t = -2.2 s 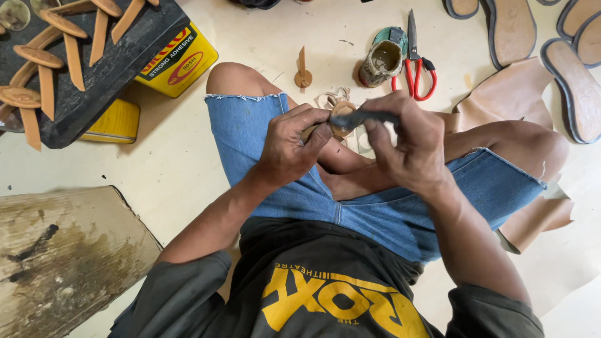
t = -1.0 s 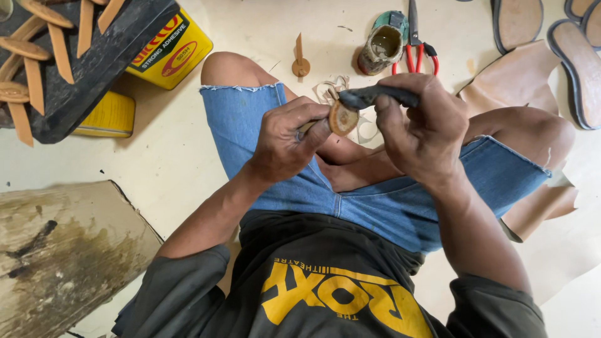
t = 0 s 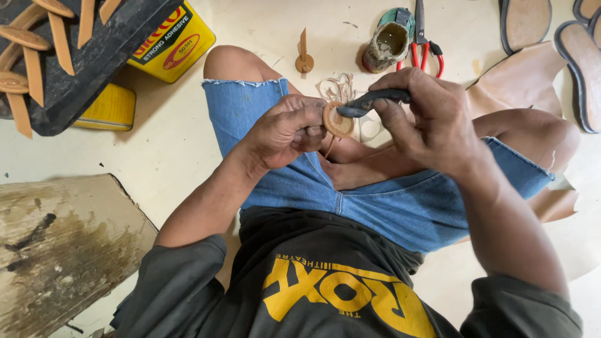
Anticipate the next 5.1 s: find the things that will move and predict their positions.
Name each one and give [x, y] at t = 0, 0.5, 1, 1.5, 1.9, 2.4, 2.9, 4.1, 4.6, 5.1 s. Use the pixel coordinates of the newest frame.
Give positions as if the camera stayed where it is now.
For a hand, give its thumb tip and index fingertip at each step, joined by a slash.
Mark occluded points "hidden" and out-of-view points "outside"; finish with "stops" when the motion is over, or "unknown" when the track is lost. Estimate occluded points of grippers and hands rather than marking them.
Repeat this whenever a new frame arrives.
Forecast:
dark glue applicator: [372, 100] [372, 110] [362, 99] [385, 92] [394, 81] [356, 128] [359, 128] hidden hidden [407, 92]
tan leather disc with strap: [338, 119] [335, 94] [338, 110] [340, 112] [337, 114] [322, 89] [301, 81] outside outside outside
left hand: [330, 115]/[324, 127] [328, 100]/[329, 99] [326, 115]/[331, 120] [329, 113]/[335, 111] [325, 116]/[332, 118] [314, 94]/[321, 97] [289, 92]/[300, 92] outside outside outside
right hand: [377, 101]/[375, 90] [378, 111]/[377, 105] [366, 101]/[362, 89] [395, 92]/[392, 83] [402, 84]/[401, 71] [361, 131]/[361, 120] [364, 126]/[364, 123] unknown

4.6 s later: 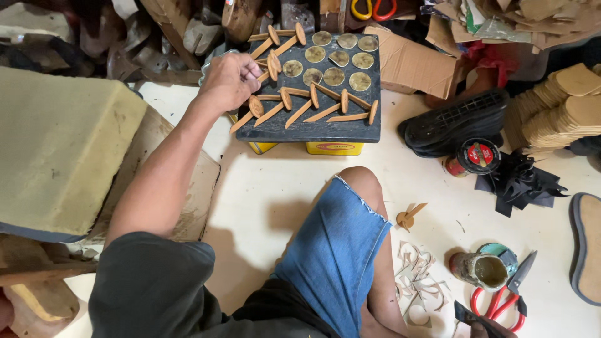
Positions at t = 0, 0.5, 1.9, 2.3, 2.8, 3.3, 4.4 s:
dark glue applicator: hidden [479, 324] [569, 287] [511, 296] [489, 308] [507, 311] [509, 333]
tan leather disc with strap: [406, 219] [406, 219] [431, 225] [454, 260] [469, 281] [471, 297] [465, 304]
left hand: [258, 85]/[261, 79] [251, 83]/[259, 83] [428, 237]/[429, 222] [442, 261]/[451, 262] [462, 282]/[469, 278] [465, 296]/[468, 292] [459, 293]/[451, 296]

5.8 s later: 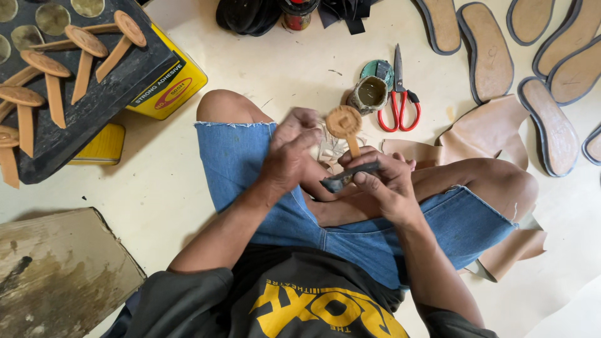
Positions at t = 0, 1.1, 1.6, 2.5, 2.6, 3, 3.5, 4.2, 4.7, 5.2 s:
dark glue applicator: [349, 175] [391, 94] [365, 130] [374, 135] [364, 155] [379, 147] [376, 135] [377, 134] [371, 132] [386, 142]
tan leather disc with strap: [344, 123] [312, 116] [332, 128] [348, 151] [347, 147] [350, 159] [339, 147] [345, 151] [337, 140] [336, 126]
left hand: [320, 130]/[311, 119] [309, 129]/[311, 120] [327, 132]/[329, 129] [342, 148]/[342, 154] [341, 151]/[344, 155] [345, 151]/[345, 162] [334, 145]/[336, 154] [340, 145]/[342, 159] [334, 138]/[331, 151] [330, 132]/[335, 131]
right hand: [355, 178]/[348, 169] [396, 96]/[397, 94] [369, 133]/[369, 123] [379, 133]/[375, 121] [364, 154]/[361, 153] [383, 149]/[376, 136] [381, 136]/[379, 126] [383, 132]/[378, 123] [379, 131]/[375, 123] [393, 142]/[388, 129]

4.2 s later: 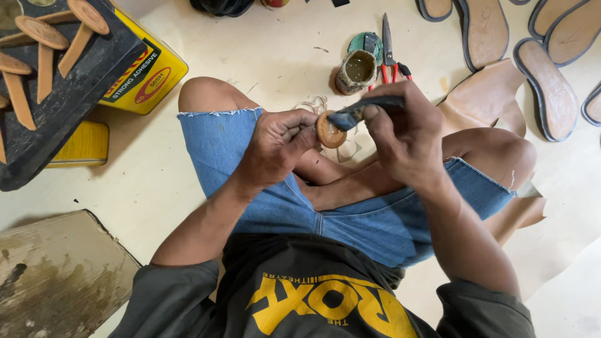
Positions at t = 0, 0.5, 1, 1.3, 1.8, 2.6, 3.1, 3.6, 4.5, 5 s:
dark glue applicator: [363, 108] [357, 107] [374, 116] [351, 152] [335, 149] [370, 53] [380, 55] [375, 88] [357, 121] [368, 128]
tan leather disc with strap: [331, 130] [322, 118] [320, 103] [305, 91] [314, 100] [278, 104] [288, 93] [307, 99] [339, 121] [346, 138]
left hand: [325, 123]/[328, 138] [318, 117]/[317, 130] [314, 110]/[319, 109] [313, 105]/[306, 100] [322, 112]/[315, 111] [277, 125]/[281, 114] [288, 106]/[286, 110] [304, 112]/[303, 111] [333, 128]/[335, 129] [337, 139]/[338, 144]
right hand: [369, 105]/[364, 96] [365, 106]/[361, 96] [381, 115]/[375, 102] [359, 148]/[347, 146] [348, 148]/[337, 149] [361, 59]/[367, 49] [381, 59]/[381, 54] [386, 91]/[376, 84] [356, 125]/[356, 110] [378, 128]/[366, 119]

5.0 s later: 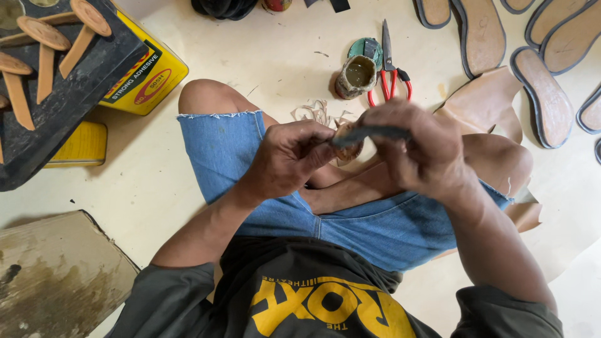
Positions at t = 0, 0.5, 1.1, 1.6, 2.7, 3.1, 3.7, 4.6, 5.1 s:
dark glue applicator: [368, 133] [370, 147] [364, 155] [366, 127] [341, 162] [354, 158] [363, 140] [352, 154] [362, 122]
tan leather disc with strap: [347, 143] [339, 144] [333, 150] [331, 130] [321, 105] [313, 130] [321, 130] [332, 144] [325, 135]
left hand: [338, 143]/[339, 148] [333, 144]/[332, 153] [325, 146]/[315, 157] [326, 128]/[325, 136] [305, 115]/[305, 108] [308, 132]/[311, 134] [311, 133]/[313, 129] [325, 140]/[323, 154] [322, 134]/[315, 149]
right hand: [378, 133]/[366, 124] [385, 147]/[364, 145] [379, 152]/[349, 148] [373, 126]/[369, 113] [347, 164]/[340, 155] [360, 160]/[350, 154] [365, 138]/[369, 135] [354, 150]/[343, 146] [368, 125]/[365, 115]

